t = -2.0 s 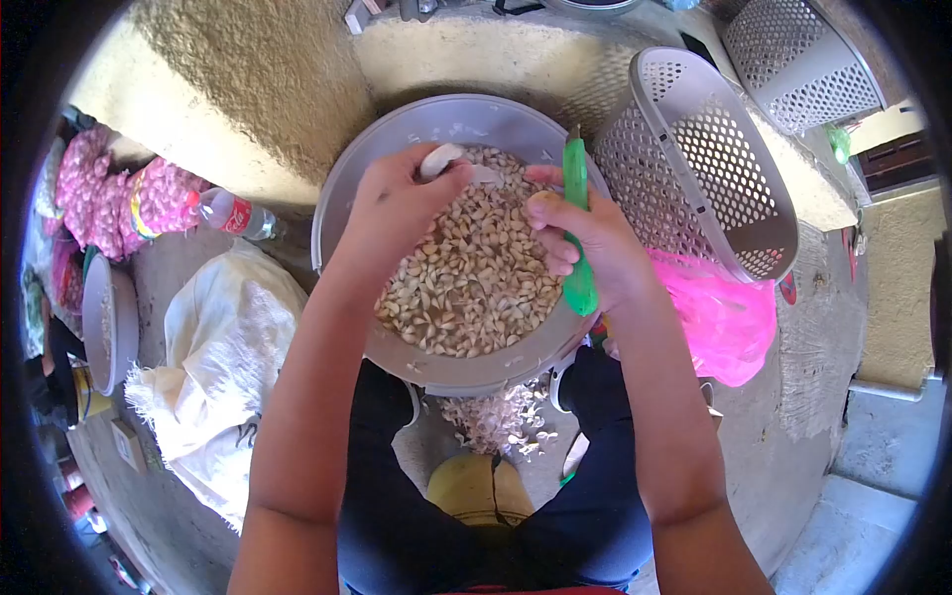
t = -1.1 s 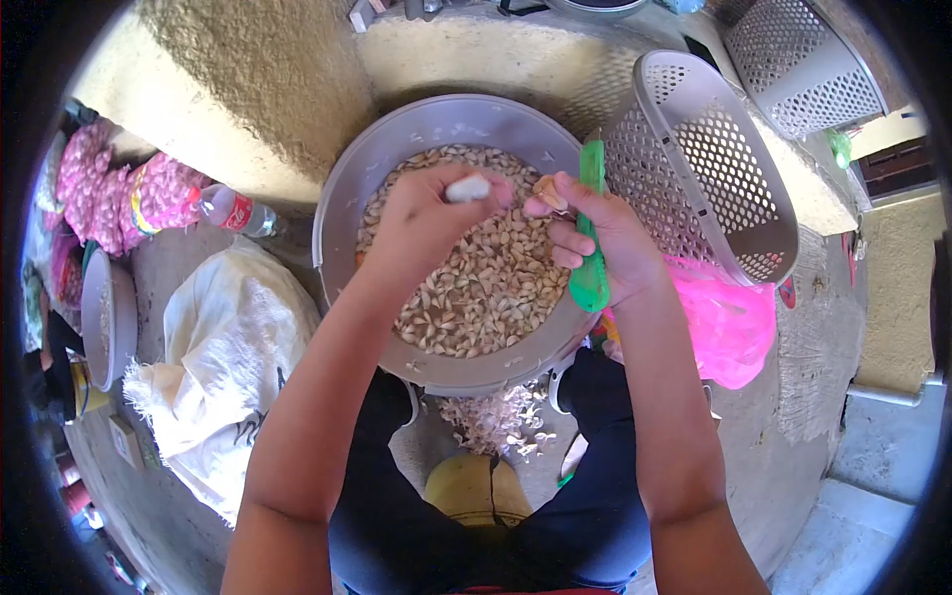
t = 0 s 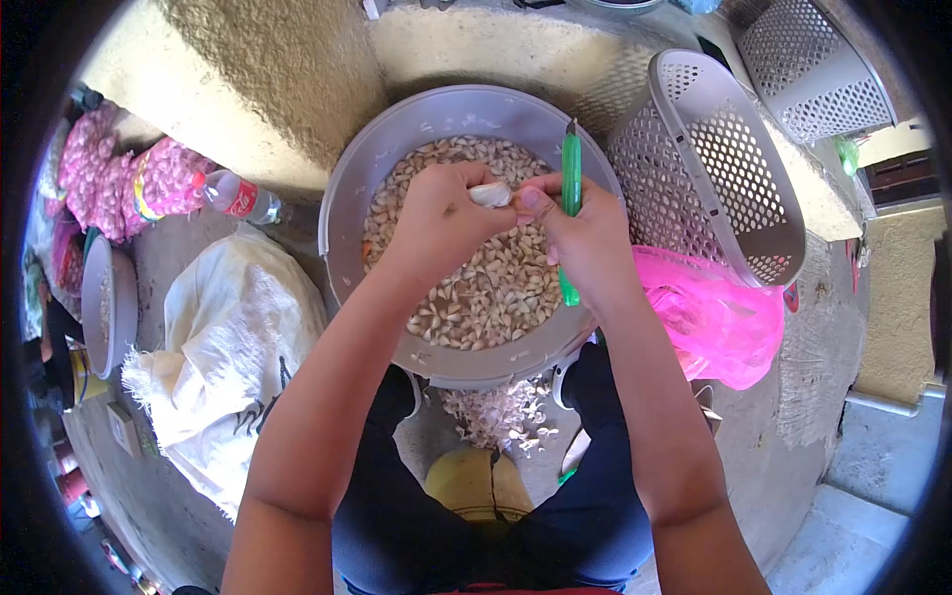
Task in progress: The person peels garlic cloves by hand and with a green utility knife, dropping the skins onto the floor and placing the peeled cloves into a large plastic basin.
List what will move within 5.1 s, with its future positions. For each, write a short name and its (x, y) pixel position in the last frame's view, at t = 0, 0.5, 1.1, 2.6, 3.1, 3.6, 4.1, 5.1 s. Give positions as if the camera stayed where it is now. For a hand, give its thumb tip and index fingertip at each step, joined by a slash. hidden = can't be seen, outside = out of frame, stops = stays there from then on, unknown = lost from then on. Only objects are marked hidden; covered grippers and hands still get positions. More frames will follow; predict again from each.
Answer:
green utility knife: (571, 214) (573, 217) (580, 216) (570, 221) (560, 240) stops
tan-skinned garlic clove: (524, 201) (526, 195) (532, 189) (514, 178) (500, 224) (504, 250) (498, 252) (500, 193)
white garlic clove: (489, 195) (482, 186) (485, 186) (478, 165) (457, 193) (470, 216) (475, 213) (454, 173)
left hand: (523, 217)/(495, 212) (510, 210)/(502, 204) (508, 210)/(505, 198) (499, 160)/(524, 185) (491, 218)/(511, 220) (497, 253)/(509, 248) (498, 241)/(521, 246) (478, 165)/(517, 188)
right hand: (528, 196)/(531, 196) (538, 184)/(528, 194) (543, 180)/(532, 189) (569, 164)/(539, 183) (520, 240)/(524, 236) (513, 264)/(520, 259) (513, 261)/(524, 265) (518, 239)/(526, 244)

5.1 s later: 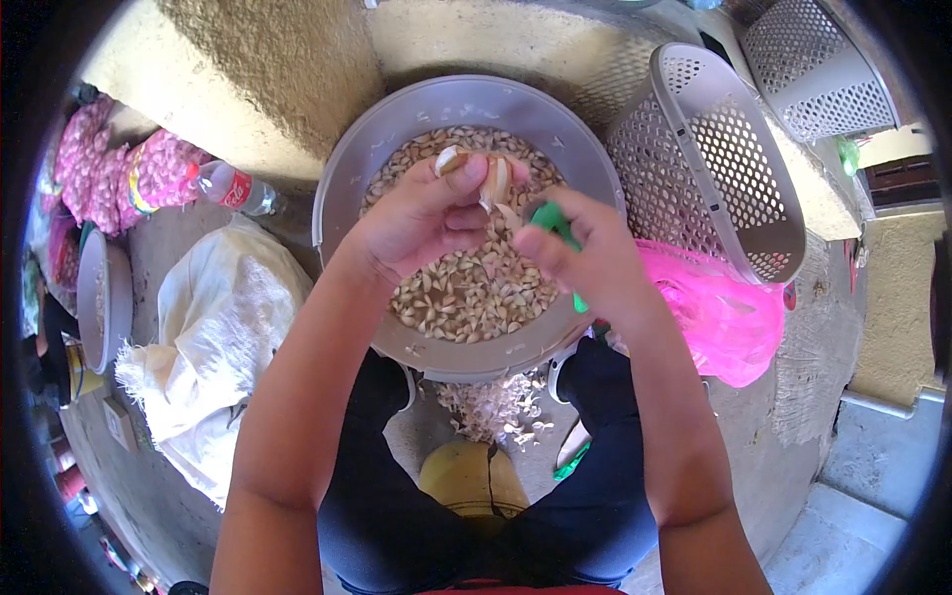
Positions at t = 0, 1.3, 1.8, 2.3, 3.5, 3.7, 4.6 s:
green utility knife: (558, 231) (565, 208) (564, 216) (558, 222) (583, 229) (573, 241) (576, 246)
tan-skinned garlic clove: (497, 181) (527, 198) (525, 209) (521, 217) (531, 188) stops
white garlic clove: (449, 161) (481, 182) (490, 191) (486, 198) (479, 191) (479, 194) (475, 169)
left hand: (475, 152)/(515, 176) (526, 195)/(516, 192) (510, 209)/(508, 202) (504, 222)/(497, 219) (512, 203)/(512, 216) (510, 207)/(509, 215) (514, 186)/(516, 176)
right hand: (516, 230)/(524, 235) (520, 215)/(544, 198) (517, 229)/(544, 214) (516, 239)/(542, 232) (540, 182)/(539, 173) (546, 181)/(534, 179) (550, 176)/(531, 189)

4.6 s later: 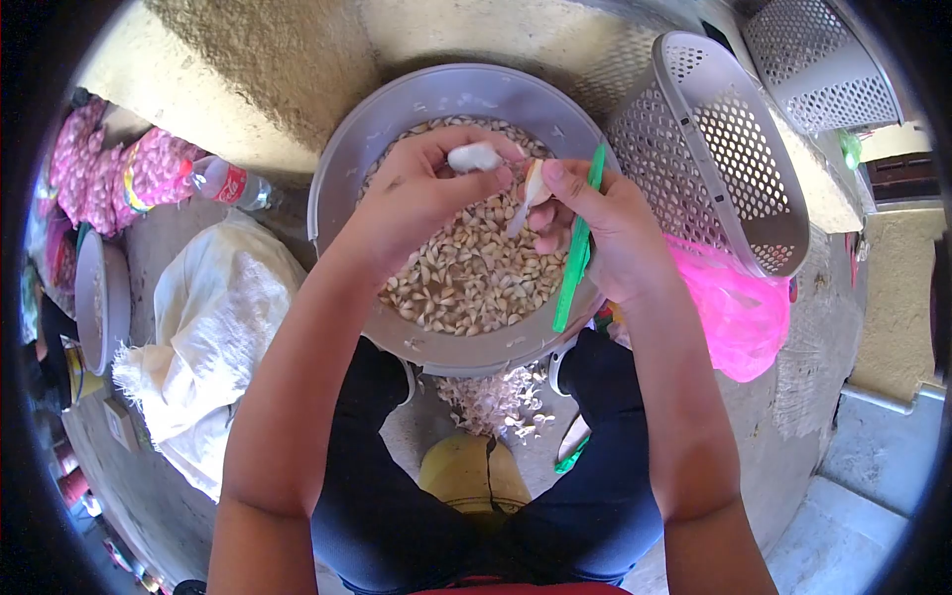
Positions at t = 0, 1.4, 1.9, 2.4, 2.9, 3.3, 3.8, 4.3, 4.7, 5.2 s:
green utility knife: (580, 238) (576, 228) (564, 236) (560, 240) (559, 233) (556, 236) (555, 241) (563, 234) stops
tan-skinned garlic clove: (537, 183) (529, 189) (518, 209) (515, 198) (511, 211) (508, 217) (509, 206) (516, 200) (518, 199) (511, 207)
white garlic clove: (473, 158) (491, 186) (483, 192) (469, 174) (476, 194) (472, 194) (469, 180) (464, 182) (459, 183) (457, 192)
left hand: (515, 176)/(517, 165) (514, 205)/(508, 194) (514, 212)/(502, 210) (506, 197)/(493, 200) (504, 211)/(494, 210) (500, 220)/(492, 216) (506, 210)/(496, 209) (485, 171)/(484, 193) (504, 187)/(501, 196) (496, 211)/(482, 212)
right hand: (553, 164)/(533, 179) (531, 175)/(532, 174) (515, 189)/(513, 191) (526, 176)/(515, 188) (507, 188)/(510, 197) (501, 197)/(508, 202) (518, 182)/(508, 193) (527, 176)/(517, 183) (523, 176)/(523, 182) (515, 191)/(513, 192)

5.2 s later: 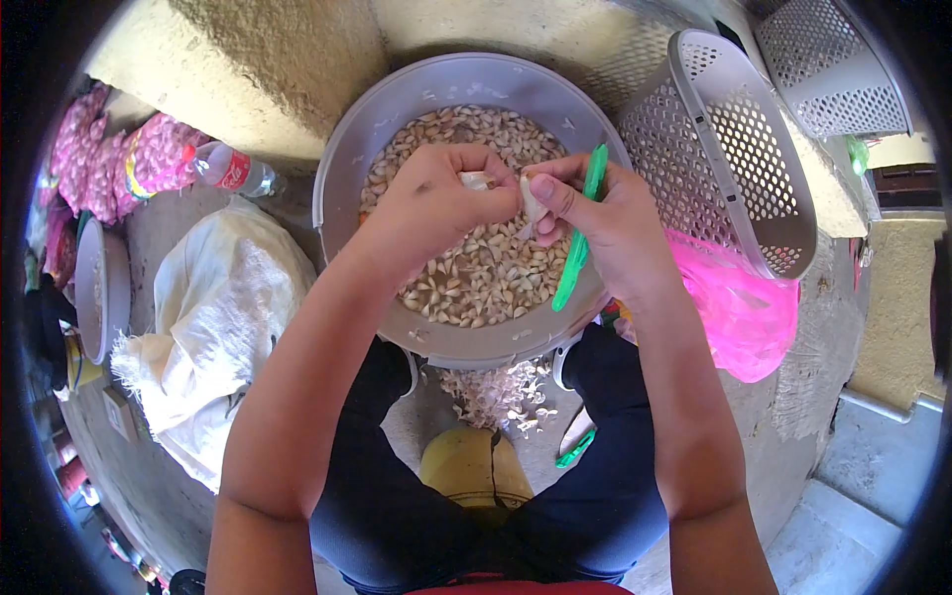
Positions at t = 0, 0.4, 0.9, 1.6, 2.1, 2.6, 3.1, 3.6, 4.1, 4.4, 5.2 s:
green utility knife: (582, 226) (576, 229) (586, 222) (572, 228) (585, 221) (591, 217) (588, 215) (596, 239) (582, 236) (585, 236) (598, 238)
tan-skinned garlic clove: (531, 198) (530, 195) (537, 192) (525, 170) (553, 153) (562, 154) (542, 163) (549, 190) (540, 180) (535, 181) (556, 192)
white garlic clove: (476, 180) (476, 175) (477, 160) (470, 149) (462, 142) (476, 151) (493, 175) (478, 178) (487, 175) (483, 177) (452, 142)
left hand: (515, 201)/(501, 202) (518, 191)/(500, 191) (519, 163)/(515, 177) (513, 149)/(514, 158) (501, 139)/(514, 153) (525, 152)/(519, 159) (529, 183)/(509, 174) (534, 193)/(518, 207) (525, 181)/(511, 192) (526, 189)/(510, 197) (499, 145)/(499, 160)
right hand: (538, 181)/(534, 182) (537, 177)/(528, 181) (546, 167)/(537, 167) (544, 160)/(530, 167) (575, 147)/(556, 154) (584, 144)/(571, 149) (556, 159)/(552, 163) (571, 167)/(548, 176) (550, 173)/(534, 180) (532, 194)/(529, 182) (571, 191)/(542, 173)

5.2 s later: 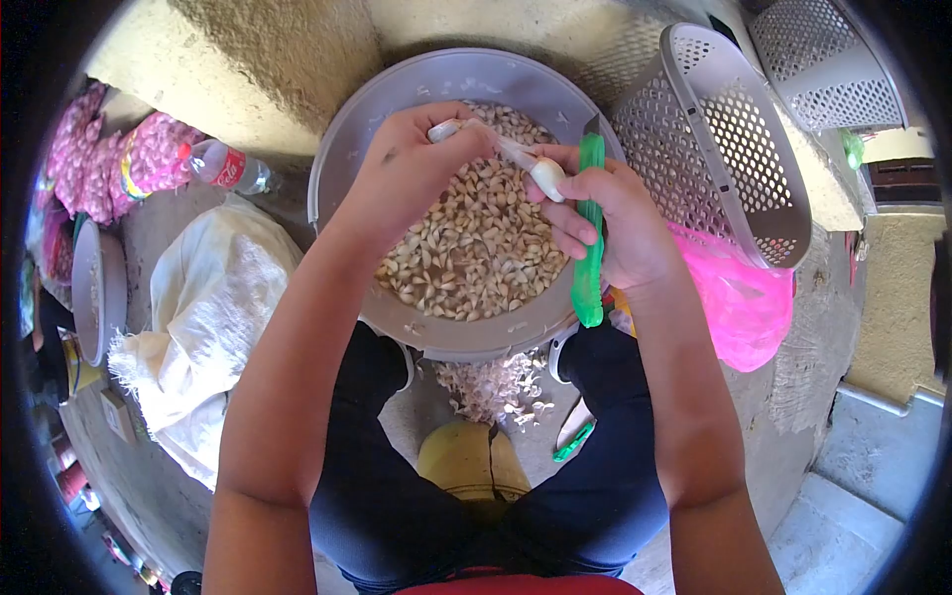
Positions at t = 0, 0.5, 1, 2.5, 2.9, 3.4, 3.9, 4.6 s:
green utility knife: (589, 223) (593, 211) (592, 218) (562, 223) (570, 219) (569, 219) (585, 213) (571, 222)
tan-skinned garlic clove: (547, 178) (576, 139) (572, 153) (549, 149) (548, 150) (541, 165) (544, 161) (540, 154)
white garlic clove: (445, 131) (459, 148) (477, 149) (514, 193) (467, 135) (445, 119) (451, 120) (479, 155)
left hand: (490, 134)/(491, 149) (500, 153)/(495, 165) (517, 161)/(517, 154) (531, 207)/(528, 173) (502, 149)/(499, 141) (479, 125)/(483, 126) (493, 142)/(501, 129) (520, 165)/(512, 150)
right hand: (562, 177)/(533, 161) (576, 135)/(556, 134) (598, 127)/(552, 146) (578, 128)/(545, 144) (574, 123)/(542, 147) (549, 137)/(519, 144) (549, 158)/(541, 147) (556, 145)/(537, 150)

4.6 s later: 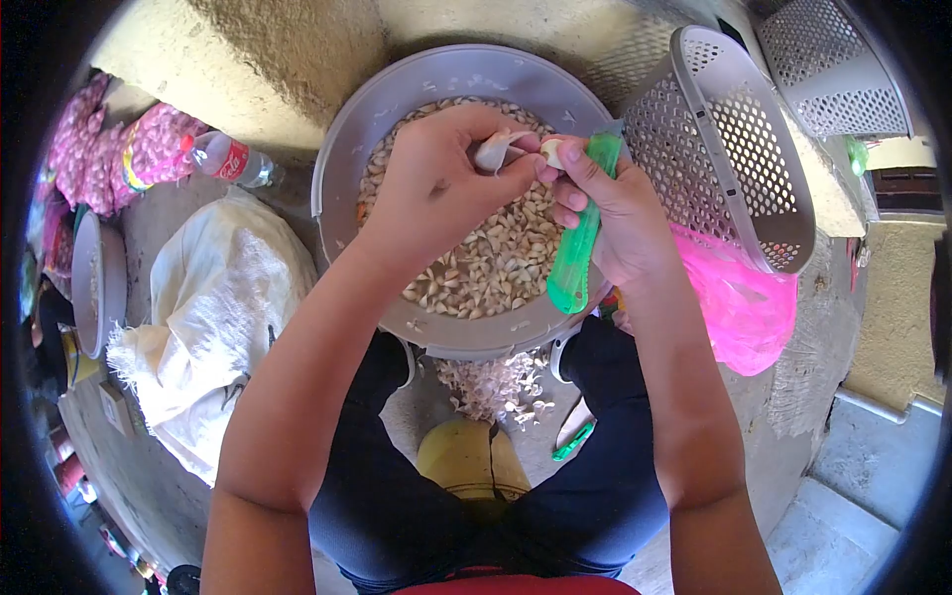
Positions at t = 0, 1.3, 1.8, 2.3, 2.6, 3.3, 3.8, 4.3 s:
green utility knife: (583, 223) (582, 223) (583, 230) (576, 230) (568, 233) (570, 234) (563, 235) (576, 243)
tan-skinned garlic clove: (553, 153) (540, 159) (553, 161) (554, 157) (547, 160) (568, 150) (553, 156) (581, 157)
white garlic clove: (492, 152) (488, 156) (471, 131) (483, 148) (496, 150) (501, 152) (474, 130) (496, 152)
left hand: (534, 164)/(525, 148) (514, 170)/(509, 160) (518, 142)/(511, 149) (527, 166)/(521, 153) (525, 166)/(519, 164) (549, 173)/(538, 169) (527, 139)/(522, 142) (540, 165)/(538, 179)
right hand: (571, 144)/(551, 149) (550, 151)/(543, 162) (576, 141)/(549, 168) (578, 134)/(550, 159) (570, 137)/(538, 164) (594, 131)/(563, 157) (577, 132)/(544, 164) (597, 134)/(567, 174)

